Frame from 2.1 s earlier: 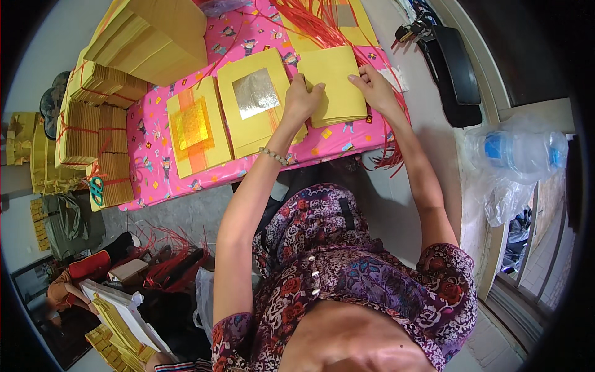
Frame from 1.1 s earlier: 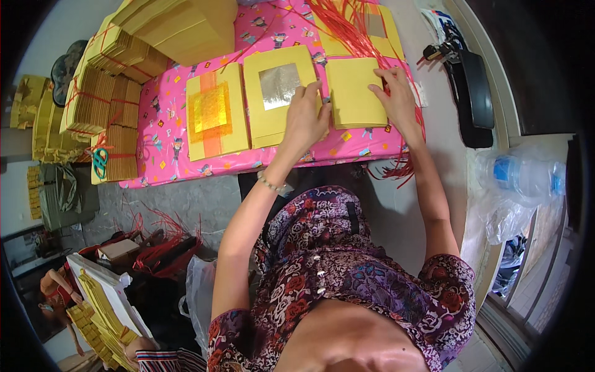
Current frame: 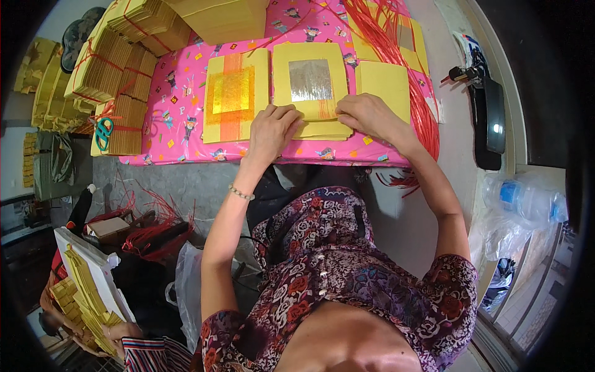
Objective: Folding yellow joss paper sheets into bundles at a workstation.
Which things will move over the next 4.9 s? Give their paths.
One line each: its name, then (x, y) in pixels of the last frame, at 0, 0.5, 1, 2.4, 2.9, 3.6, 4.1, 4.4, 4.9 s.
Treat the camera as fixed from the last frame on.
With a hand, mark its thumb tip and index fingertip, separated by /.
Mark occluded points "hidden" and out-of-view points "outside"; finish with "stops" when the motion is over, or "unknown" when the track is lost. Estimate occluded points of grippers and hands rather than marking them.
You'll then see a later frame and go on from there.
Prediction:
yellow joss paper bundle with silver foil: (311, 85) (310, 83) (310, 82) (303, 79) (298, 97) (294, 91) (306, 93) (332, 109) (329, 103)
right hand: (344, 121)/(344, 112) (345, 120)/(344, 112) (346, 119)/(344, 110) (359, 64)/(355, 49) (357, 87)/(348, 84) (350, 89)/(345, 73) (371, 75)/(357, 55) (351, 83)/(329, 79) (350, 82)/(330, 78)

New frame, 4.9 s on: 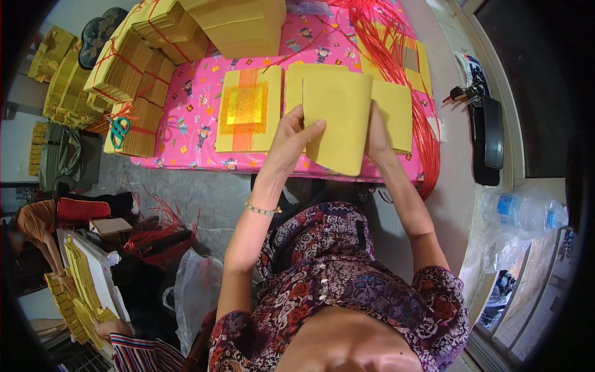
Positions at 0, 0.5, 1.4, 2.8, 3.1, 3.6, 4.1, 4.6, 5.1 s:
yellow joss paper bundle with silver foil: (337, 121) (338, 117) (342, 120) (337, 122) (338, 128) (338, 130) (340, 122) (341, 118) (363, 125)
left hand: (327, 124)/(328, 106) (326, 114)/(316, 94) (331, 117)/(326, 95) (324, 112)/(325, 100) (324, 118)/(325, 103) (323, 120)/(325, 107) (324, 112)/(328, 102) (326, 112)/(326, 99) (348, 114)/(350, 104)
right hand: (356, 101)/(338, 97) (347, 114)/(345, 101) (348, 125)/(352, 97) (352, 105)/(346, 99) (361, 101)/(353, 99) (356, 122)/(350, 123) (358, 133)/(354, 139) (364, 144)/(361, 151) (386, 126)/(384, 135)

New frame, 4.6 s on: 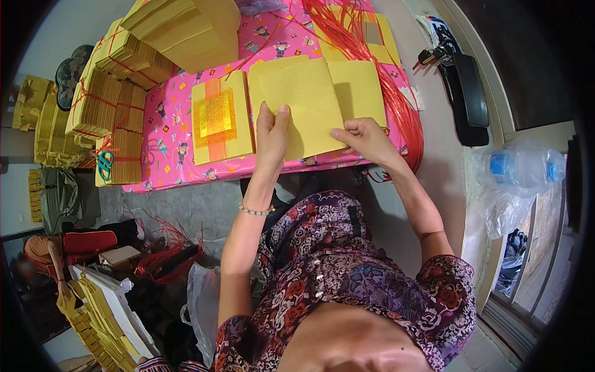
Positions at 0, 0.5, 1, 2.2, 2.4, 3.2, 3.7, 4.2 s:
yellow joss paper bundle with silver foil: (302, 108) (339, 108) (366, 85) (359, 94) (336, 93) stops
left hand: (287, 106)/(286, 93) (310, 102)/(312, 92) (340, 78)/(334, 76) (348, 89)/(333, 89) (337, 91)/(325, 89) (282, 145)/(274, 129) (282, 145)/(275, 129) (283, 139)/(281, 126)
right hand: (334, 129)/(333, 136) (352, 106)/(353, 115) (376, 95)/(376, 100) (364, 99)/(369, 76) unknown

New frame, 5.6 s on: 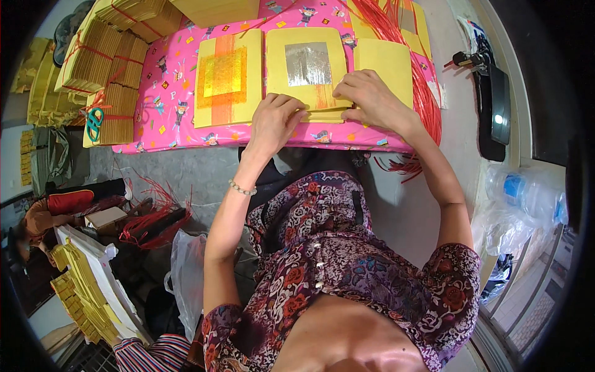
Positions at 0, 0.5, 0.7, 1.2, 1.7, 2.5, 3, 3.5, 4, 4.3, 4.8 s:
yellow joss paper bundle with silver foil: (308, 71) (308, 71) (309, 72) (307, 64) (295, 49) (288, 67) (292, 69) (292, 69) (291, 69) (289, 72) (293, 92)
left hand: (303, 113)/(301, 108) (304, 115)/(301, 108) (307, 118)/(303, 109) (313, 107)/(315, 91) (253, 89)/(252, 82) (257, 98)/(232, 84) (252, 97)/(233, 85) (252, 96)/(233, 81) (247, 94)/(233, 77) stops
right hand: (349, 116)/(343, 96) (347, 114)/(347, 101) (345, 110)/(351, 102) (339, 92)/(344, 83) (353, 41)/(353, 26) (346, 61)/(338, 45) (341, 65)/(341, 48) (341, 68)/(341, 46) (343, 63)/(339, 51) (343, 65)/(339, 52) (338, 84)/(329, 64)

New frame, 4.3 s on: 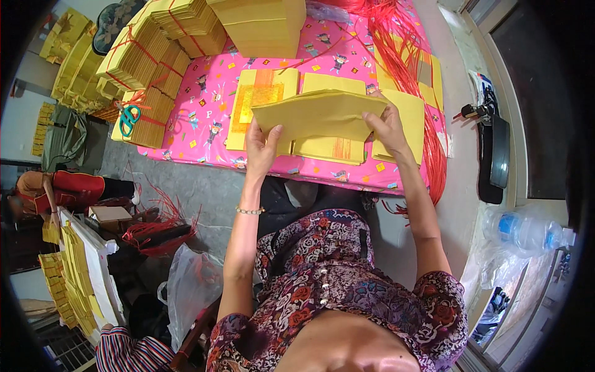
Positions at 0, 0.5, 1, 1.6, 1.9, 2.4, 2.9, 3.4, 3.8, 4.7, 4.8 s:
yellow joss paper bundle with silver foil: (320, 113) (321, 132) (333, 141) (339, 152) (336, 154) (326, 112) (334, 121) (335, 124) (342, 126) (357, 135) (358, 135)
left hand: (281, 127)/(272, 107) (279, 128)/(273, 110) (283, 140)/(287, 118) (321, 155)/(339, 135) (324, 155)/(341, 138) (318, 127)/(314, 111) (323, 132)/(320, 119) (323, 131)/(322, 119) (331, 132)/(329, 122) (329, 136)/(337, 123) (330, 139)/(337, 126)
right hand: (366, 113)/(364, 101) (360, 130)/(354, 111) (378, 127)/(361, 112) (354, 134)/(335, 116) (347, 136)/(327, 119) (372, 111)/(353, 100) (342, 132)/(354, 97) (343, 126)/(347, 92) (345, 131)/(355, 101) (369, 128)/(365, 110) (370, 131)/(369, 110)

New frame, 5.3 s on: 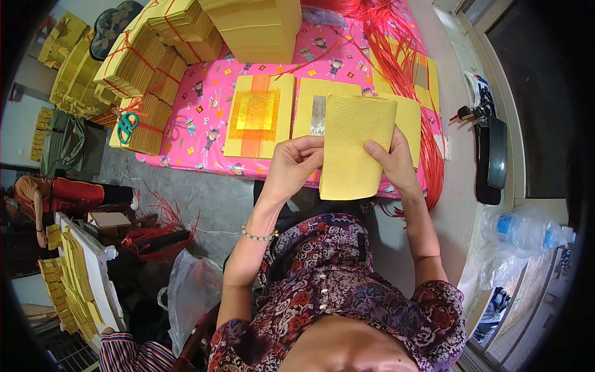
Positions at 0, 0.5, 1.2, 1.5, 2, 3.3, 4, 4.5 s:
yellow joss paper bundle with silver foil: (356, 146) (352, 150) (344, 148) (338, 134) (338, 130) (340, 138) (334, 151) (331, 143)
left hand: (327, 151)/(334, 141) (324, 151)/(330, 139) (333, 142)/(327, 125) (327, 123)/(325, 113) (329, 118)/(328, 109) (325, 133)/(319, 115) (323, 139)/(319, 121) (318, 131)/(315, 114)
right hand: (365, 142)/(367, 116) (359, 152)/(367, 121) (355, 142)/(356, 120) (349, 118)/(342, 112) (347, 113)/(340, 109) (360, 118)/(354, 107) (357, 135)/(352, 128) (351, 139)/(347, 139)

